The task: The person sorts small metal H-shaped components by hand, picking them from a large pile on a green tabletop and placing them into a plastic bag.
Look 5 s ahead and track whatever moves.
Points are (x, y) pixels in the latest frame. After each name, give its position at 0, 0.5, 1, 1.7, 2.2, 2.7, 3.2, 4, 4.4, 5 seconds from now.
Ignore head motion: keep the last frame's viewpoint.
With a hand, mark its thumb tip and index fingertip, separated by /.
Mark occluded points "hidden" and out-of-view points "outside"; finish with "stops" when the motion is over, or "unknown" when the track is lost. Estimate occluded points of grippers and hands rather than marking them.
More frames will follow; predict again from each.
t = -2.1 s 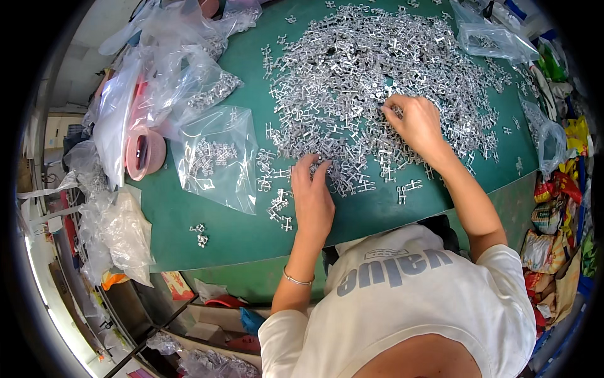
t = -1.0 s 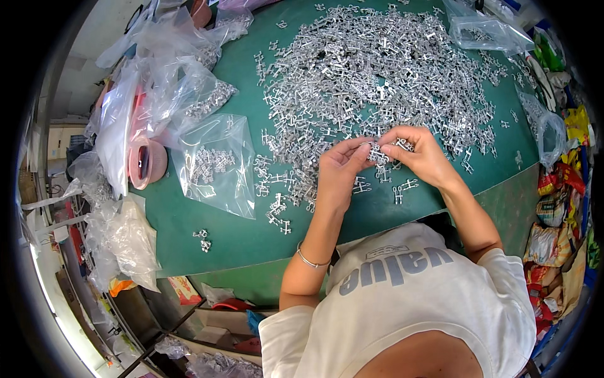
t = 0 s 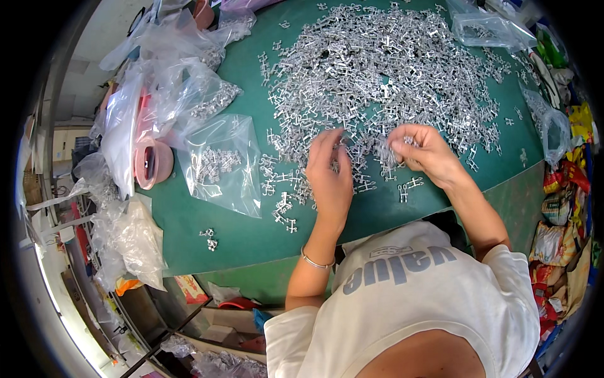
handful of metal H-shaped parts: (408, 144) (401, 150) (402, 158) (401, 157) (418, 98) hidden hidden (478, 138) (426, 155) (217, 164)
left hand: (343, 149)/(338, 129) (377, 162)/(375, 153) (375, 164)/(376, 151) (372, 168)/(371, 161) (331, 153)/(334, 144) (359, 97)/(357, 85) (347, 86)/(347, 76) (413, 155)/(425, 139) (276, 178)/(258, 159) (199, 196)/(202, 193)
right hand: (394, 144)/(389, 146) (387, 149)/(384, 150) (390, 143)/(397, 151) (389, 138)/(386, 150) (398, 93)/(395, 96) (387, 76)/(390, 75) (375, 90)/(379, 78) (460, 134)/(459, 133) (407, 154)/(399, 157) (218, 165)/(214, 162)

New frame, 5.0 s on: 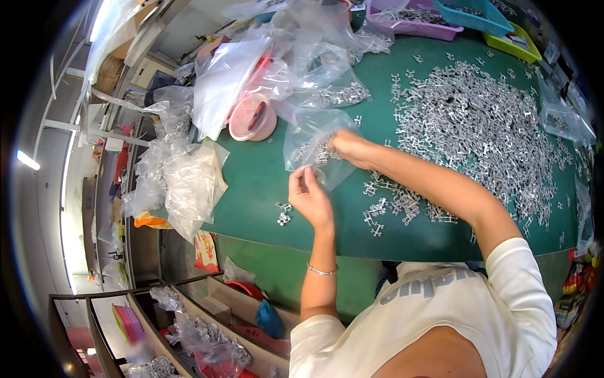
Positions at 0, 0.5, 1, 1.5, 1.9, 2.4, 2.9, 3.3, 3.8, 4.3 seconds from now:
clear plastic bag with metal parts: (319, 149) (322, 144) (326, 146) (326, 141) (301, 139) (310, 144) stops
handful of metal H-shaped parts: hidden hidden hidden hidden hidden hidden hidden (368, 191) (366, 206) (365, 209)
left hand: (306, 168)/(309, 167) (288, 163)/(293, 163) (283, 157)/(287, 150) (299, 144)/(283, 129) (272, 126)/(272, 125) (371, 206)/(369, 188) (423, 221)/(432, 208) (374, 195)/(363, 185) (374, 210)/(371, 194) (376, 204)/(370, 196)
right hand: (329, 150)/(323, 146) (334, 103)/(334, 102) (345, 101)/(334, 102) (330, 111)/(331, 95) (324, 167)/(319, 162) (411, 223)/(400, 201) (453, 171)/(451, 149) (395, 189)/(399, 181) (402, 190)/(404, 182) (408, 218)/(404, 207)

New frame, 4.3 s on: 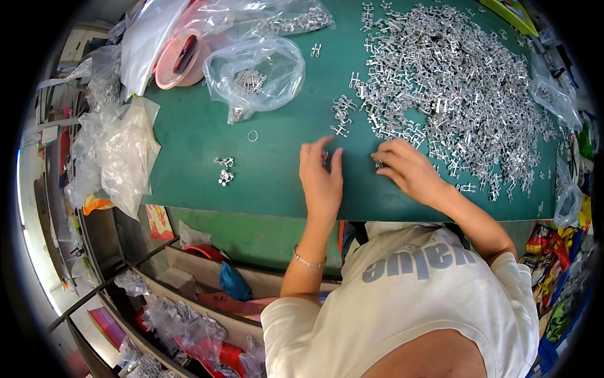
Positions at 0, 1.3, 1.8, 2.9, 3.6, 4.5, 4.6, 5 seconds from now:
handful of metal H-shaped parts: (327, 159) (311, 133) (314, 138) (322, 176) (422, 138) (461, 143) (463, 137) (548, 102)
left hand: (341, 152)/(333, 142) (316, 137)/(302, 126) (317, 137)/(309, 127) (319, 165)/(323, 143) (405, 127)/(403, 97) (420, 111)/(424, 100) (455, 119)/(463, 108) unknown
right hand: (383, 170)/(377, 157) (354, 125)/(346, 109) (328, 57)/(326, 53) (386, 124)/(386, 111) (426, 109)/(401, 105) (466, 118)/(448, 112) (470, 113)/(456, 109) (550, 81)/(544, 80)

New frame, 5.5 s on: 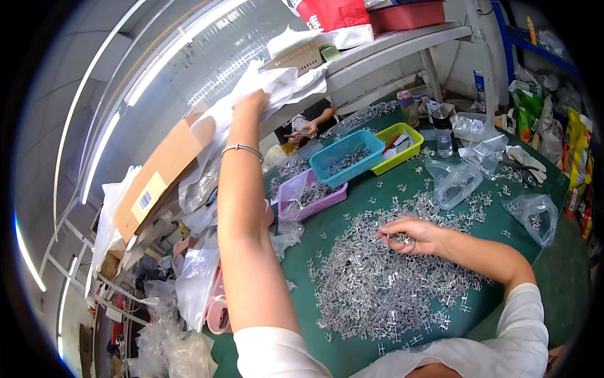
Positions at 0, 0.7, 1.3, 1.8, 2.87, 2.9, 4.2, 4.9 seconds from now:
clear plastic bag: hidden (250, 98) (338, 282) (392, 377) outside outside (343, 368) (338, 373)
handful of metal H-shaped parts: (402, 239) (400, 250) (396, 297) hidden hidden hidden hidden hidden
small cluster of metal pieces: outside outside outside outside (237, 368) (233, 367) stops
small metal ring: (274, 359) (274, 359) (274, 359) (274, 359) (274, 359) (274, 359) (262, 326) (256, 331)
left hand: (273, 85)/(260, 84) (232, 100)/(235, 94) (383, 329)/(392, 316) (322, 356)/(365, 348) (248, 361)/(242, 362) (244, 360)/(238, 361) (268, 328)/(265, 328) (252, 324)/(243, 319)
right hand: (383, 229)/(379, 236) (383, 239)/(379, 245) (370, 281)/(358, 284) (400, 366)/(397, 363) (341, 364)/(349, 363) (341, 364)/(349, 362) (344, 347)/(349, 349) (345, 351)/(347, 353)

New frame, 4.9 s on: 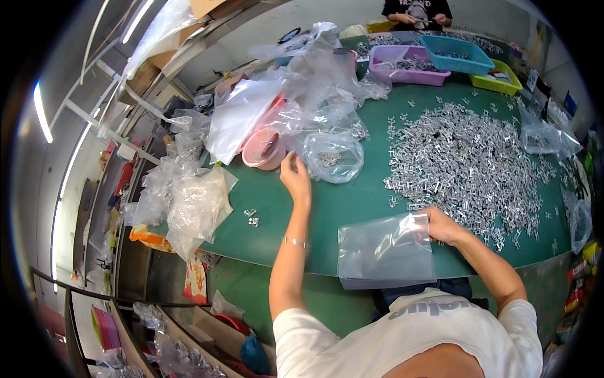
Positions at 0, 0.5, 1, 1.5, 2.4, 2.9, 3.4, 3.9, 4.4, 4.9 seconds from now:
clear plastic bag: (387, 251) (388, 238) (272, 226) (360, 211) (374, 215) (396, 227) (376, 228) (380, 215) (352, 210) (307, 213)
handful of metal H-shaped parts: hidden hidden (419, 199) (400, 221) (414, 226) (428, 221) (445, 215) (465, 207) (404, 212) (354, 215)
left hand: (304, 161)/(294, 154) (373, 250)/(378, 239) (246, 188)/(246, 207) (363, 231)/(363, 231) (343, 222)/(349, 221) (354, 242)/(362, 220) (328, 214)/(331, 218) (349, 202)/(357, 210) (377, 216)/(388, 223) (281, 194)/(277, 194)
right hand: (408, 226)/(406, 230) (407, 222)/(406, 230) (401, 199)/(404, 189) (380, 221)/(378, 219) (398, 208)/(396, 219) (436, 189)/(435, 199) (413, 234)/(417, 235) (428, 203)/(425, 201) (368, 193)/(362, 204) (318, 235)/(312, 226)

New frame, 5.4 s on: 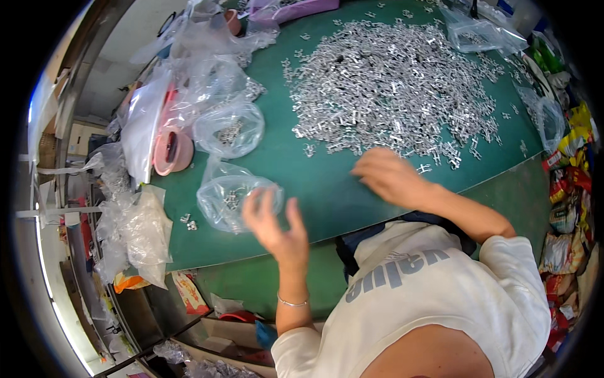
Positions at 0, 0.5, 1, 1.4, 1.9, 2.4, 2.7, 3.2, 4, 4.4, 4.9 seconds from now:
handful of metal H-shaped parts: hidden (377, 173) (380, 180) (403, 201) (405, 187) (406, 199) (388, 211) (377, 199) (368, 199) (343, 184) (346, 194)
left hand: (291, 200)/(269, 188) (377, 180)/(371, 166) (379, 187)/(377, 171) (394, 188)/(406, 188) (410, 189)/(408, 176) (410, 182)/(419, 182) (395, 195)/(400, 183) (387, 188)/(382, 172) (376, 186)/(369, 169) (354, 174)/(348, 166) (357, 186)/(350, 172)
right hand: (368, 183)/(359, 175) (429, 181)/(429, 165) (435, 177)/(428, 181) (414, 199)/(415, 193) (438, 174)/(443, 166) (427, 162)/(431, 149) (411, 171)/(411, 161) (428, 159)/(430, 149) (419, 166)/(419, 153) (404, 173)/(400, 155) (413, 165)/(407, 155)

